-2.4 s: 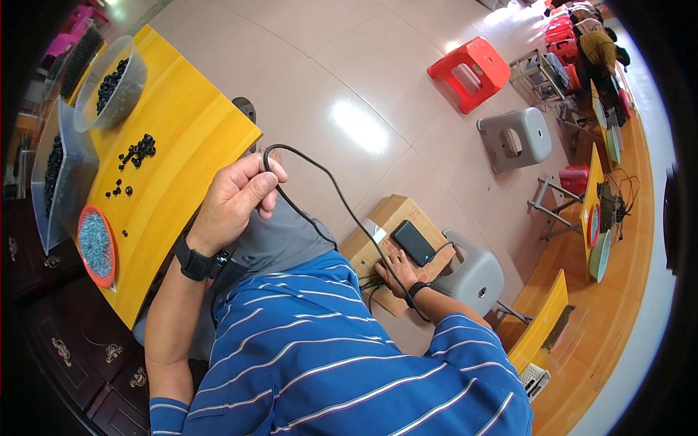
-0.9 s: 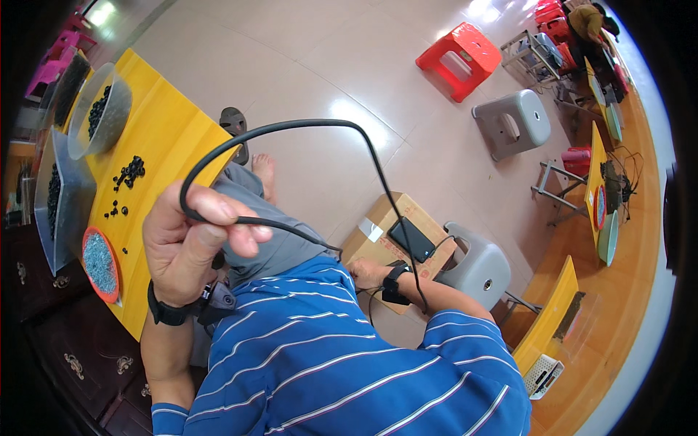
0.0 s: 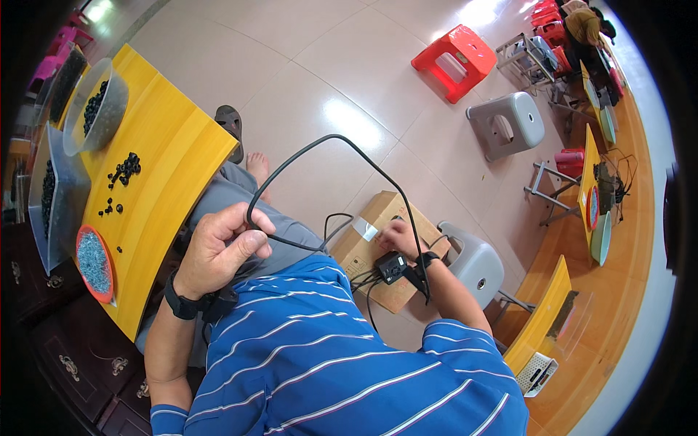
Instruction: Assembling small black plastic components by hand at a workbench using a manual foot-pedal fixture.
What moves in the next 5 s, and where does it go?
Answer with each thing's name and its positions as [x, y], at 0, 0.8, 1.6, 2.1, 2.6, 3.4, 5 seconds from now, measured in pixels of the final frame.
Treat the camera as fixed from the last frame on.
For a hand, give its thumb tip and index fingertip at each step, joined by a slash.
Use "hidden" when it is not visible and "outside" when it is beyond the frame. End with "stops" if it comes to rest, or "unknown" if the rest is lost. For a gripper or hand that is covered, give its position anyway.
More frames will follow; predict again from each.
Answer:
black cable: [333, 136] [325, 166] [315, 252] [315, 252] [315, 252] hidden hidden
round black plastic cap: hidden hidden hidden hidden hidden [120, 211] [141, 205]
left hand: [260, 233]/[267, 231] [278, 245]/[282, 247] [263, 239]/[265, 244] [202, 248]/[209, 250] [141, 251]/[140, 247] [139, 253]/[134, 255] [113, 263]/[113, 264]
right hand: [384, 229]/[382, 233] [436, 266]/[441, 265] [421, 235]/[425, 237] [426, 236]/[429, 238] [427, 224]/[431, 224] [130, 208]/[128, 199] [142, 204]/[143, 198]

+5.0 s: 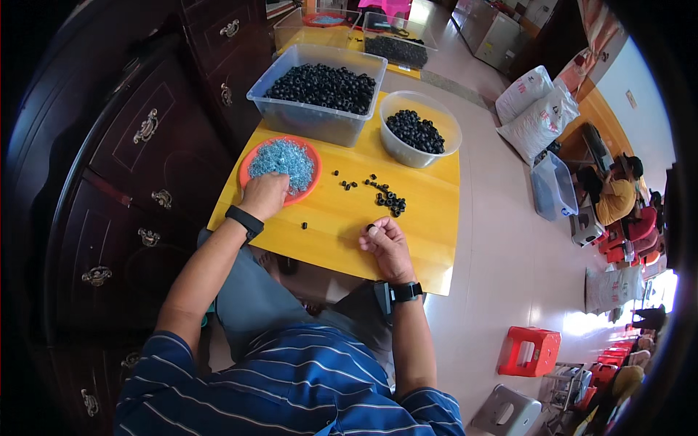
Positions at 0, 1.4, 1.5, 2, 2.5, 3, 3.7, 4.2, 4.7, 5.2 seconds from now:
small metal spring: hidden [268, 179] [269, 180] [303, 185] hidden hidden hidden hidden hidden hidden
left hand: [285, 190]/[282, 188] [264, 170]/[267, 171] [264, 170]/[267, 172] [296, 179]/[298, 182] [364, 225]/[365, 226] [362, 230]/[365, 227] [358, 226]/[354, 235] [342, 239]/[341, 245] [334, 253]/[334, 255] [337, 254]/[337, 257]
right hand: [373, 230]/[377, 228] [384, 228]/[377, 223] [384, 228]/[378, 223] [385, 226]/[376, 226] [372, 227]/[362, 241] [370, 229]/[366, 242] [366, 231]/[362, 242] [370, 223]/[367, 234] [370, 227]/[376, 230] [389, 209]/[377, 218]

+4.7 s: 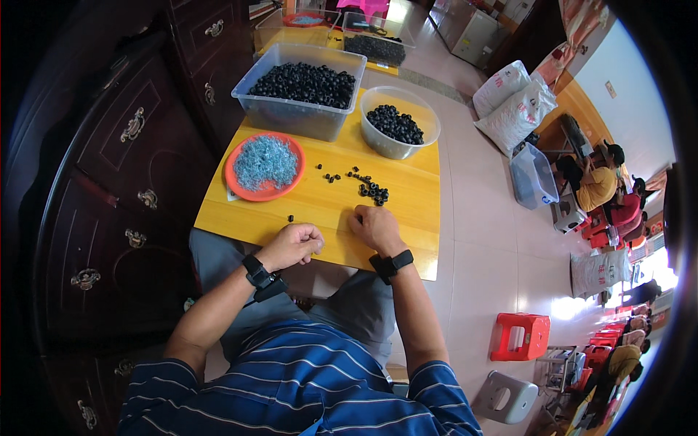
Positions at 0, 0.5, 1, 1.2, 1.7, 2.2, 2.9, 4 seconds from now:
round black plastic cap: hidden hidden hidden [383, 209] [389, 209] [386, 211] [362, 230] [359, 231]
small metal spring: hidden hidden hidden hidden hidden hidden [324, 227] [303, 196]
left hand: [320, 244]/[320, 246] [323, 245]/[323, 248] [335, 245]/[336, 248] [335, 250]/[336, 254] [336, 254]/[335, 258] [335, 251]/[335, 256] [318, 222]/[321, 227] [296, 195]/[301, 198]
right hand: [353, 217]/[360, 220] [371, 197]/[360, 207] [382, 208]/[375, 196] [389, 205]/[386, 193] [396, 206]/[394, 195] [393, 207]/[390, 198] [369, 230]/[358, 223] [369, 230]/[358, 225]

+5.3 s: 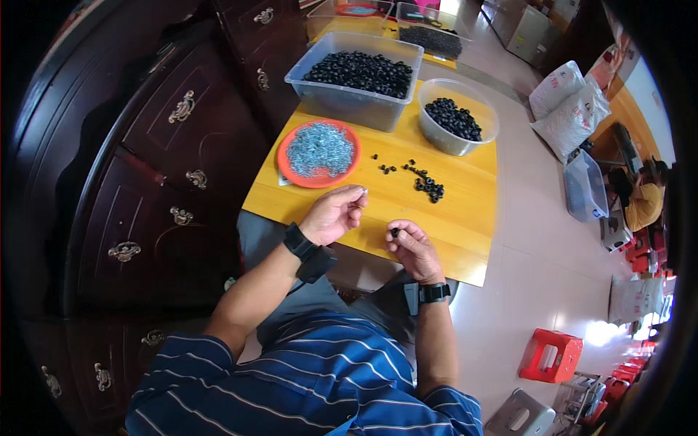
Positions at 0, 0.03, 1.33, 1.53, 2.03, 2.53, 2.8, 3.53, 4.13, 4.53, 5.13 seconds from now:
round black plastic cap: [395, 232] [394, 232] [389, 226] [387, 227] [388, 228] [390, 230] [392, 227] [398, 246] [422, 228] stops
small metal spring: [365, 192] [366, 191] [375, 198] [377, 201] [381, 215] [387, 228] hidden hidden hidden hidden hidden
left hand: [358, 188]/[361, 193] [359, 188]/[363, 193] [368, 196]/[370, 201] [370, 197]/[372, 203] [377, 210]/[377, 216] [385, 225]/[385, 226] [388, 225]/[386, 225] [390, 236]/[386, 230] [406, 192]/[409, 180] [411, 194]/[415, 183] [376, 182]/[377, 170]
right hand: [402, 232]/[392, 225] [402, 232]/[392, 225] [395, 227]/[384, 219] [393, 226]/[385, 218] [395, 229]/[390, 222] [395, 231]/[391, 225] [396, 229]/[392, 224] [402, 250]/[394, 243] [430, 231]/[422, 220] stops

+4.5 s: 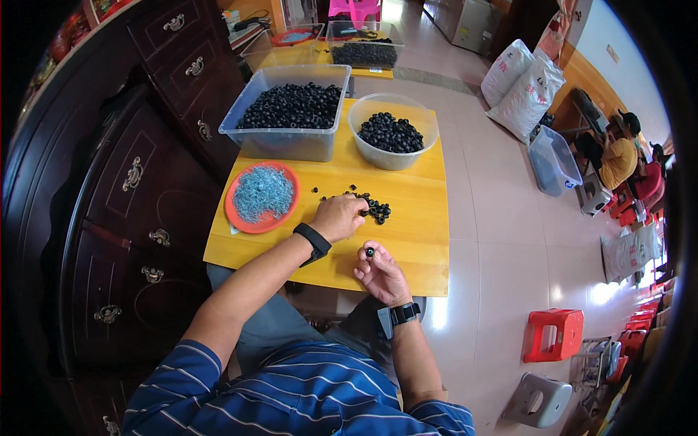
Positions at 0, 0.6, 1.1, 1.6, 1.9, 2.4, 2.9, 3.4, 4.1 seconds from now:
round black plastic cap: [370, 252] [370, 253] [368, 253] [357, 257] [348, 261] [345, 269] [344, 272] stops
small black plastic insert: hidden [329, 204] [334, 224] [340, 247] [343, 263] [341, 269] [342, 273] stops
left hand: [361, 219]/[363, 208] [325, 214]/[324, 202] [328, 209]/[328, 200] [337, 249]/[336, 245] [340, 268]/[341, 260] [337, 271]/[336, 265] [341, 280]/[340, 269] [340, 290]/[348, 273] [347, 287]/[344, 277]
right hand: [378, 253]/[368, 246] [379, 254]/[369, 248] [377, 254]/[369, 249] [366, 257]/[358, 251] [356, 261]/[349, 256] [354, 269]/[345, 264] [355, 270]/[346, 265] [349, 273]/[347, 264] [353, 271]/[356, 269]

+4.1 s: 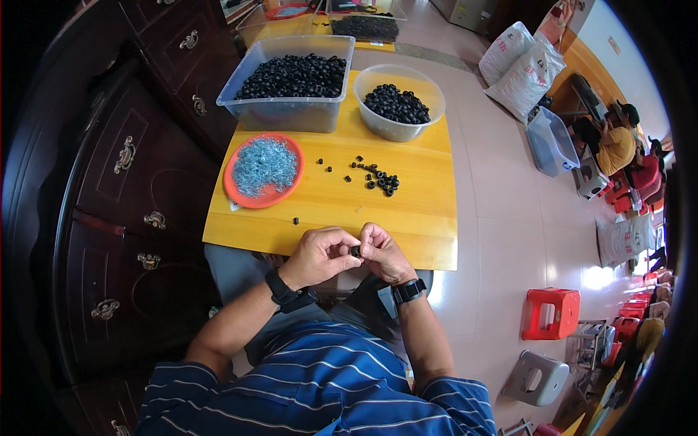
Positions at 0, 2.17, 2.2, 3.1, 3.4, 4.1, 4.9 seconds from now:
round black plastic cap: [357, 251] [423, 116] [423, 116] hidden hidden hidden hidden
round black plastic cap: hidden hidden hidden [374, 182] [377, 194] [382, 226] [369, 236]
small black plastic insert: [296, 220] [296, 220] [296, 220] [293, 217] [312, 218] stops
left hand: [357, 261]/[354, 250] [290, 233]/[286, 219] [290, 232]/[287, 219] [300, 220]/[297, 214] [318, 220]/[317, 211] [365, 210]/[362, 208] [367, 225]/[369, 222]
right hand: [363, 245]/[365, 242] [424, 112]/[421, 111] [425, 106]/[422, 105] [373, 189]/[376, 182] [371, 191]/[377, 185] [390, 224]/[382, 218] [374, 236]/[364, 229]

